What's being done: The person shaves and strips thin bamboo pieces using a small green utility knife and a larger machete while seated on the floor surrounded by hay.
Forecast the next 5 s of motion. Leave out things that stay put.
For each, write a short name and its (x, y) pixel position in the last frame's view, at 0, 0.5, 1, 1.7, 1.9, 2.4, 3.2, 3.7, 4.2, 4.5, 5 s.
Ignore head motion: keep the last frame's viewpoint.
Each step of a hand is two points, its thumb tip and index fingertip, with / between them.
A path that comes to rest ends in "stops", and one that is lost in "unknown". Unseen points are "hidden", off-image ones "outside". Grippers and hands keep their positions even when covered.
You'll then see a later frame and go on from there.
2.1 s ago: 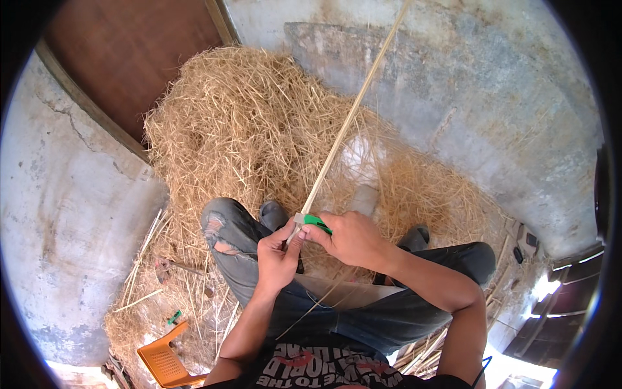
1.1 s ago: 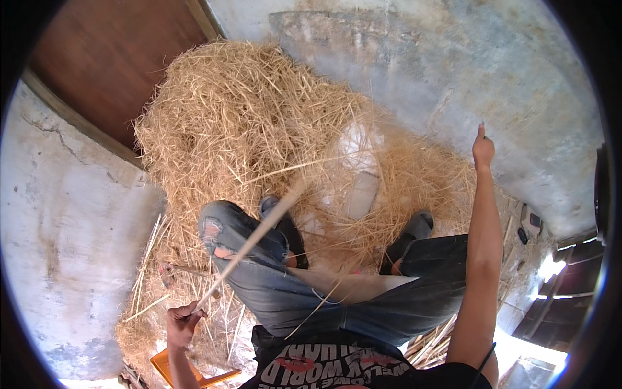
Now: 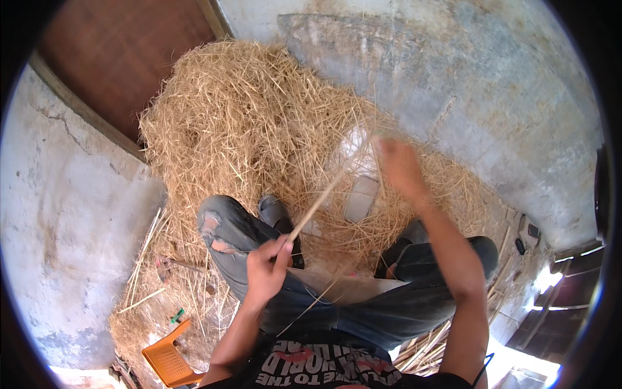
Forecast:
long thin bamboo strip: (330, 188) (341, 137) (356, 158) (309, 235) (310, 161) (356, 139) (346, 202) (298, 141) (346, 131) (341, 152) (292, 232)
green utility knife: (385, 137) (334, 190) (366, 170) (466, 141) (449, 131) (320, 225) (435, 139) (423, 134) (327, 218) (332, 202) (469, 156)
left hand: (289, 246)/(290, 237) (290, 233)/(293, 227) (295, 248)/(296, 243) (234, 290)/(237, 285) (234, 277)/(240, 275) (295, 241)/(296, 240) (256, 285)/(258, 282) (245, 275)/(250, 272) (313, 236)/(315, 237) (304, 239)/(307, 238) (231, 296)/(232, 294)
right hand: (380, 141)/(381, 147) (325, 197)/(339, 200) (357, 175)/(367, 179) (465, 133)/(459, 151) (445, 127)/(443, 145) (312, 234)/(329, 231) (428, 129)/(432, 149) (416, 129)/(416, 141) (321, 226)/(330, 222) (326, 207)/(338, 206) (462, 146)/(459, 163)

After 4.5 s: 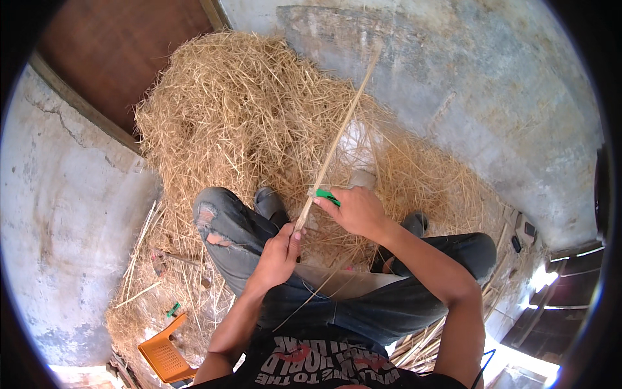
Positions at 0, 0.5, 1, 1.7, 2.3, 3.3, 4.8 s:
long thin bamboo strip: (335, 145) (286, 226) (309, 135) (333, 180) (313, 237) (318, 149) (344, 149)
green utility knife: (327, 195) (464, 151) (330, 180) (369, 148) (467, 141) (310, 210) (356, 159)
left hand: (298, 233)/(302, 233) (226, 292)/(227, 290) (277, 233)/(282, 217) (286, 251)/(294, 237) (214, 297)/(224, 285) (296, 223)/(298, 208) (275, 273)/(296, 276)
right hand: (320, 200)/(332, 200) (457, 141)/(453, 158) (319, 185)/(330, 190) (358, 149)/(369, 165) (460, 130)/(456, 148) (303, 218)/(322, 221) (335, 166)/(338, 176)

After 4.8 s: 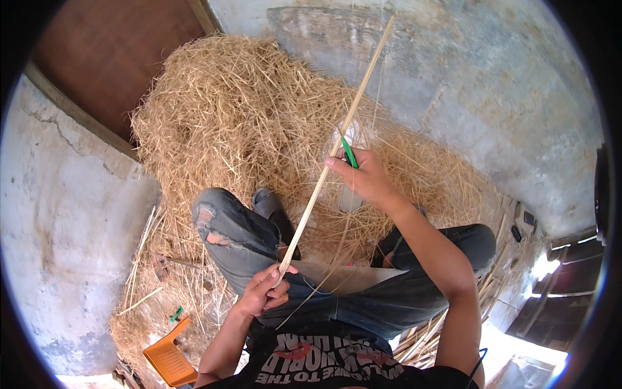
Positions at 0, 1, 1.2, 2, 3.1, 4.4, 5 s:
long thin bamboo strip: (337, 144) (329, 201) (309, 195) (308, 152) (282, 210) (299, 132) (292, 143)
green utility knife: (349, 154) (424, 122) (446, 114) (310, 208) (486, 122) (337, 190) (356, 185)
left hand: (275, 269)/(295, 272) (243, 300)/(248, 295) (234, 288)/(242, 287) (284, 234)/(296, 237) (223, 292)/(233, 295) (322, 206)/(309, 200) (286, 192)/(293, 198)
right hand: (329, 161)/(333, 170) (414, 103)/(403, 112) (436, 96)/(428, 103) (305, 215)/(326, 218) (475, 118)/(480, 132) (334, 199)/(348, 191) (351, 195)/(360, 189)

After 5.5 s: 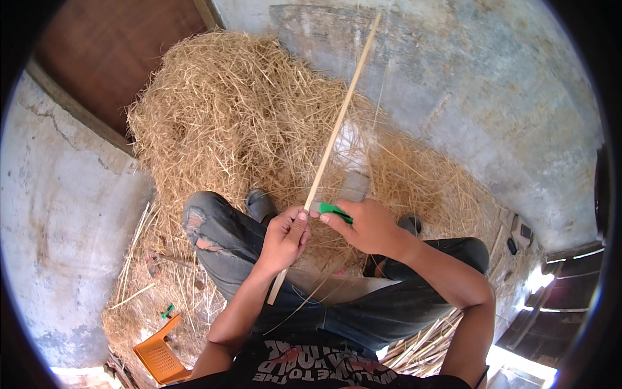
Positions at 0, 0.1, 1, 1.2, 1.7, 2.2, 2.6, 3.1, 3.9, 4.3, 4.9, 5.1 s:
long thin bamboo strip: (331, 143) (337, 148) (290, 158) (324, 156) (340, 176) (249, 168) (330, 197) (336, 150) (332, 171) (336, 173) (343, 194) (324, 227)
green utility knife: (333, 211) (330, 213) (477, 131) (418, 127) (361, 157) (333, 200) (353, 183) (323, 207) (342, 174) (375, 149) (403, 135) (389, 149)
left hand: (305, 212)/(316, 217) (308, 216)/(318, 221) (222, 284)/(233, 286) (255, 274)/(266, 275) (286, 264)/(299, 263) (286, 231)/(279, 209) (295, 234)/(301, 224) (298, 223)/(306, 222) (288, 248)/(296, 248) (287, 248)/(291, 244) (288, 260)/(292, 254) (305, 266)/(313, 256)
right hand: (326, 220)/(335, 214) (323, 223)/(332, 216) (474, 120)/(464, 134) (411, 108)/(398, 123) (338, 164)/(341, 171) (338, 209)/(333, 199) (355, 190)/(353, 176) (316, 215)/(332, 212) (342, 182)/(354, 193) (357, 153)/(373, 142) (383, 133)/(383, 136) (371, 143)/(362, 149)

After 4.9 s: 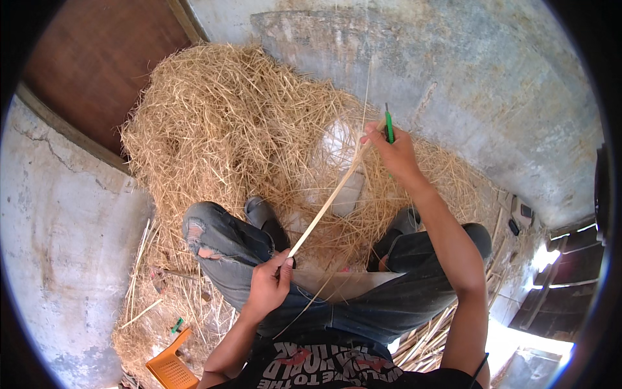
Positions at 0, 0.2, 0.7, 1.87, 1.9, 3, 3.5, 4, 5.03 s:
long thin bamboo strip: (336, 192) (321, 225) (305, 231) (295, 238) (295, 237) (305, 240) (314, 239) (309, 240) (299, 249)
green utility knife: (390, 127) (377, 142) (342, 182) (354, 159) (345, 176) (364, 168) (359, 180) (339, 193) (333, 198)
left hand: (289, 261)/(293, 255) (306, 265)/(314, 255) (310, 224)/(315, 203) (295, 239)/(304, 224) (295, 237)/(303, 221) (306, 242)/(310, 221) (319, 241)/(321, 214) (312, 239)/(313, 216) (305, 252)/(303, 229)
right hand: (370, 128)/(370, 131) (358, 138)/(351, 146) (331, 186)/(349, 195) (352, 165)/(363, 174) (336, 181)/(349, 186) (350, 171)/(355, 180) (343, 185)/(350, 192) (330, 203)/(344, 203) (323, 203)/(342, 211)

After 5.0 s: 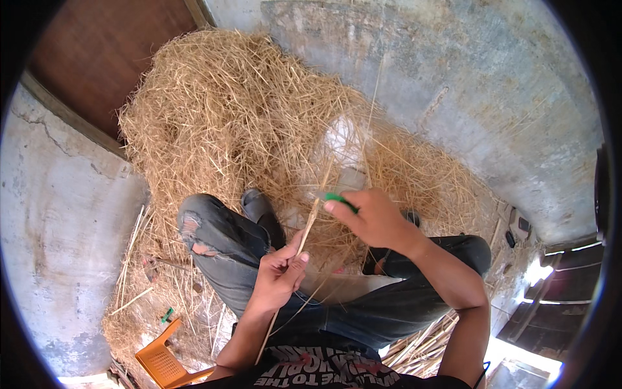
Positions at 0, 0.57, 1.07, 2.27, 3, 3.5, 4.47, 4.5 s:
long thin bamboo strip: (299, 252) (319, 277) (295, 259) (295, 253) (296, 258) (292, 255) (295, 248) (295, 249)
green utility knife: (339, 201) (408, 138) (330, 213) (329, 204) (328, 221) (325, 206) stops
left hand: (306, 255)/(305, 230) (319, 293)/(321, 267) (303, 263)/(303, 237) (296, 259)/(304, 239) (292, 262)/(308, 249) (291, 257)/(305, 244) (293, 250)/(306, 237) (293, 250)/(307, 238)
right hand: (329, 207)/(347, 214) (399, 133)/(402, 147) (322, 223)/(338, 225) (324, 211)/(342, 210) (320, 230)/(340, 233) (317, 217)/(336, 204) (312, 219)/(333, 224) (312, 218)/(334, 222)

